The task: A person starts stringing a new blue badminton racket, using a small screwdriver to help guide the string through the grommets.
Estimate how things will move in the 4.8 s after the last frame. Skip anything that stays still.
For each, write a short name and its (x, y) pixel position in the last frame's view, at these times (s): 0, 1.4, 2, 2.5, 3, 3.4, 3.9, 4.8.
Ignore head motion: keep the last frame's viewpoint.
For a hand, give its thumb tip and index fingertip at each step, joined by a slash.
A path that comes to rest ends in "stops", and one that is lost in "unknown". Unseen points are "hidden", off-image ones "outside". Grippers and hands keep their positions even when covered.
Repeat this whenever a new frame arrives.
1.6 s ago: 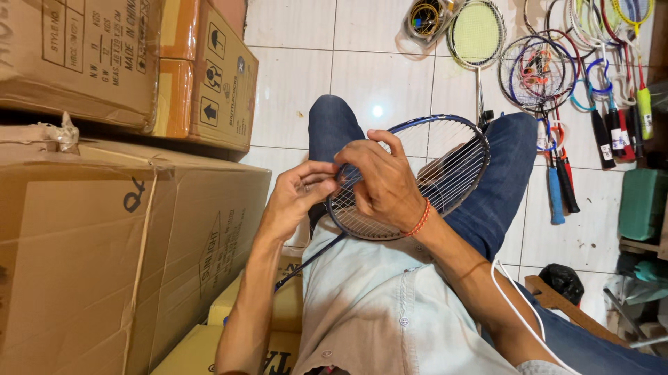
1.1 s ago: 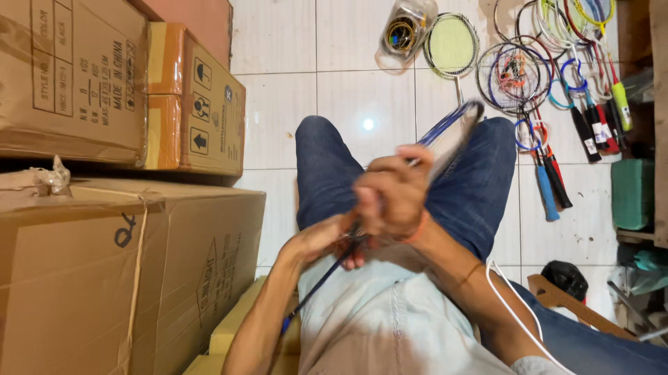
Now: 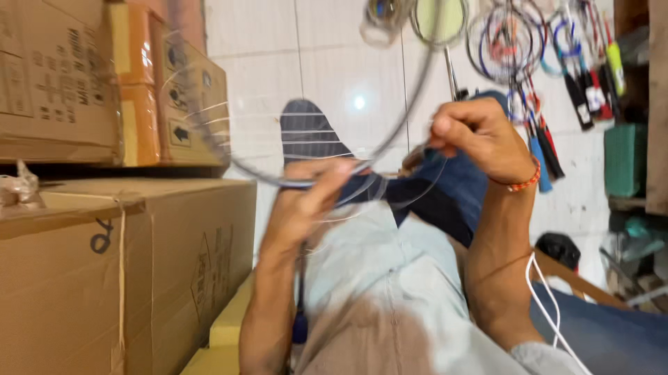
blue badminton racket: (303, 68) (236, 55) (307, 48) (170, 35) (271, 30) (297, 36) (297, 31) (262, 31)
white racket string: (412, 198) (333, 176) (376, 181) (326, 159) (355, 173) (364, 175) (361, 190) (339, 190)
left hand: (342, 158)/(356, 172) (315, 147)/(329, 145) (345, 149)/(359, 147) (306, 157)/(309, 143) (325, 153)/(331, 147) (340, 156)/(344, 155) (352, 177)/(347, 161) (322, 180)/(336, 166)
right hand: (447, 103)/(450, 125) (436, 95)/(436, 105) (423, 94)/(419, 82) (455, 85)/(454, 97) (431, 85)/(437, 95) (416, 88)/(412, 76) (403, 128)/(411, 152) (380, 146)/(364, 154)

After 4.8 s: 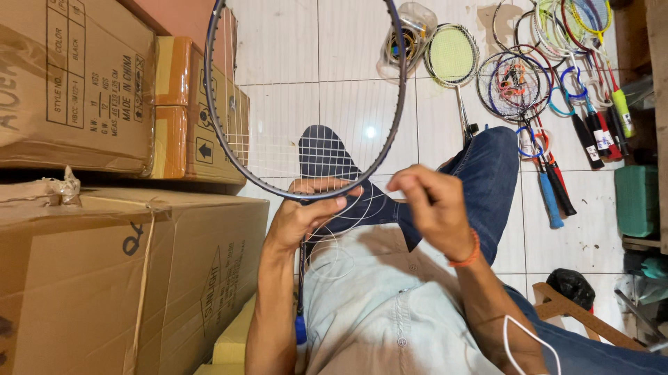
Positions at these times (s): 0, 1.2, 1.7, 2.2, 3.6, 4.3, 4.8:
blue badminton racket: (306, 78) (301, 89) (326, 95) (334, 98) (348, 154) (382, 172) (392, 174)
white racket string: (360, 214) (345, 227) (360, 230) (359, 230) (375, 248) (423, 228) (375, 268)
left hand: (346, 204)/(358, 192) (339, 216)/(357, 199) (353, 220)/(368, 202) (363, 213)/(373, 203) (358, 254)/(372, 243) (343, 222)/(337, 179) (362, 127)/(384, 96)
right hand: (399, 177)/(385, 183) (413, 167)/(433, 199) (411, 167)/(396, 127) (404, 152)/(430, 115) (422, 155)/(434, 116) (454, 151)/(464, 116) (452, 132)/(469, 113)

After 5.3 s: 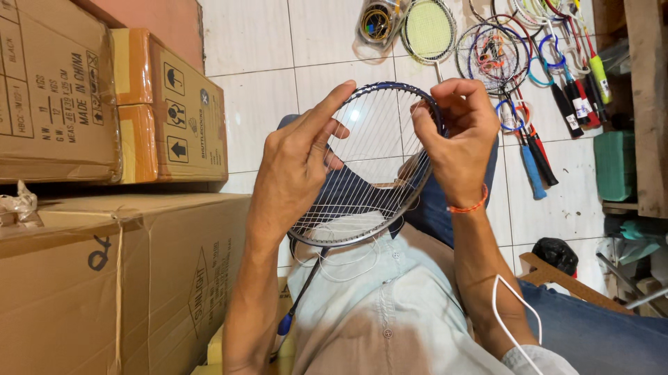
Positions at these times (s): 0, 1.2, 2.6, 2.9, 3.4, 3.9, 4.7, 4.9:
blue badminton racket: (364, 165) (367, 171) (370, 192) (369, 192) (363, 192) (356, 191) stops
white racket string: (350, 262) (345, 263) (330, 274) (328, 275) (326, 274) (311, 265) stops
left hand: (326, 121)/(350, 84) (349, 126)/(367, 102) (361, 154)/(370, 145) (357, 155)/(360, 149) (332, 158)/(342, 148) (290, 192)/(295, 191) (287, 200)/(288, 186) (277, 193)/(280, 186)
right hand: (417, 108)/(439, 96) (392, 115)/(409, 94) (380, 158)/(361, 105) (370, 154)/(348, 91) (359, 150)/(334, 97) (311, 184)/(316, 178) (304, 202)/(308, 204) (278, 209)/(280, 179)

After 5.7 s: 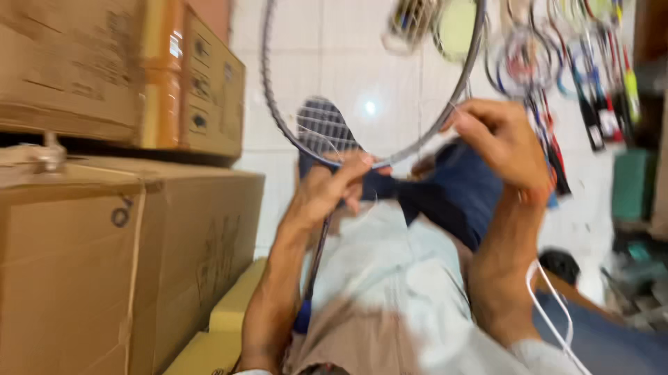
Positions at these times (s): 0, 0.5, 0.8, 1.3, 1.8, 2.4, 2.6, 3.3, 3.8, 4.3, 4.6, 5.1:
blue badminton racket: (371, 52) (287, 50) (261, 48) (330, 58) (252, 47) (251, 45) (349, 67) (335, 56) (339, 57) (340, 40) (316, 43) (315, 41)
white racket string: (339, 146) (331, 199) (316, 202) (351, 206) (314, 204) (315, 205) (360, 212) (347, 208) (347, 210) (343, 208) (338, 209) (342, 202)
left hand: (364, 167)/(372, 186) (341, 164)/(355, 159) (325, 165)/(344, 155) (351, 175)/(367, 161) (324, 167)/(341, 151) (333, 160)/(343, 145) (367, 177)/(370, 162) (362, 176)/(363, 168) (369, 173)/(364, 169) (371, 167)/(377, 154) (357, 170)/(365, 159) (354, 171)/(360, 167)
right hand: (477, 114)/(458, 122) (480, 119)/(481, 124) (472, 117)/(472, 121) (437, 120)/(438, 106) (466, 119)/(466, 122) (461, 113)/(457, 123) (442, 117)/(440, 108) (456, 116)/(456, 112) (432, 118)/(418, 120) (385, 163)/(398, 187) (358, 195)/(361, 187) (405, 183)/(395, 192)

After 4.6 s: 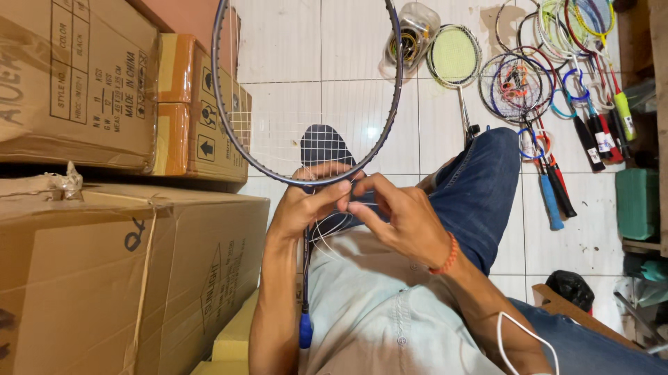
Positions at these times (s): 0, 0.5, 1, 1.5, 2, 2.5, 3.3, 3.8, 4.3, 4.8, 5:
blue badminton racket: (307, 68) (306, 66) (305, 94) (303, 98) (328, 105) (339, 107) (369, 155) (378, 166) (394, 176) (395, 187) (395, 188)
white racket string: (334, 222) (338, 215) (341, 238) (337, 242) (344, 244) (346, 245) (352, 268) (348, 276) (331, 260) stops
left hand: (351, 184)/(358, 173) (348, 185)/(354, 181) (343, 219)/(349, 214) (339, 223)/(345, 216) (354, 220)/(359, 215) (359, 223)/(365, 216) (364, 247)/(370, 244) (372, 254)/(379, 251) (362, 165)/(355, 120) (380, 144)/(406, 120) (381, 144)/(406, 123)
right hand: (353, 208)/(355, 199) (397, 194)/(388, 203) (418, 163)/(412, 160) (411, 168)/(408, 176) (416, 161)/(399, 139) (401, 159)/(407, 142) (439, 134)/(457, 110) (450, 132)/(467, 109) (466, 155)/(475, 127) (450, 157)/(462, 142) (449, 160)/(459, 141)

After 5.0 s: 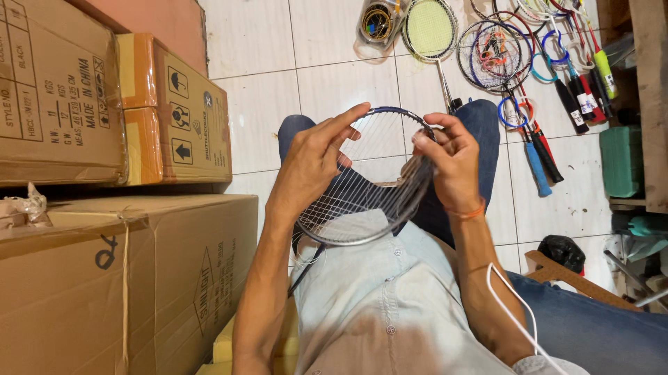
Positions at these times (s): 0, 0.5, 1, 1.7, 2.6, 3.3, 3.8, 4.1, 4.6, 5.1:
blue badminton racket: (364, 176) (368, 180) (368, 180) (367, 184) (366, 188) (354, 185) stops
white racket string: (308, 257) (308, 256) (309, 257) (308, 253) (306, 255) (289, 257) (282, 256) stops
left hand: (342, 132)/(365, 108) (348, 134)/(371, 109) (350, 136)/(373, 112) (348, 140)/(366, 116) (344, 150)/(347, 140) (294, 180)/(300, 177) (292, 194)/(293, 177) (289, 196)/(290, 173) (289, 197)/(288, 172) (290, 197)/(290, 178)
right hand: (419, 140)/(428, 119) (416, 139)/(428, 116) (399, 128)/(414, 107) (378, 135)/(383, 101) (363, 150)/(348, 109) (309, 179)/(312, 177) (307, 200)/(315, 204) (309, 200)/(314, 204) (305, 198)/(310, 201) (303, 196)/(308, 199)

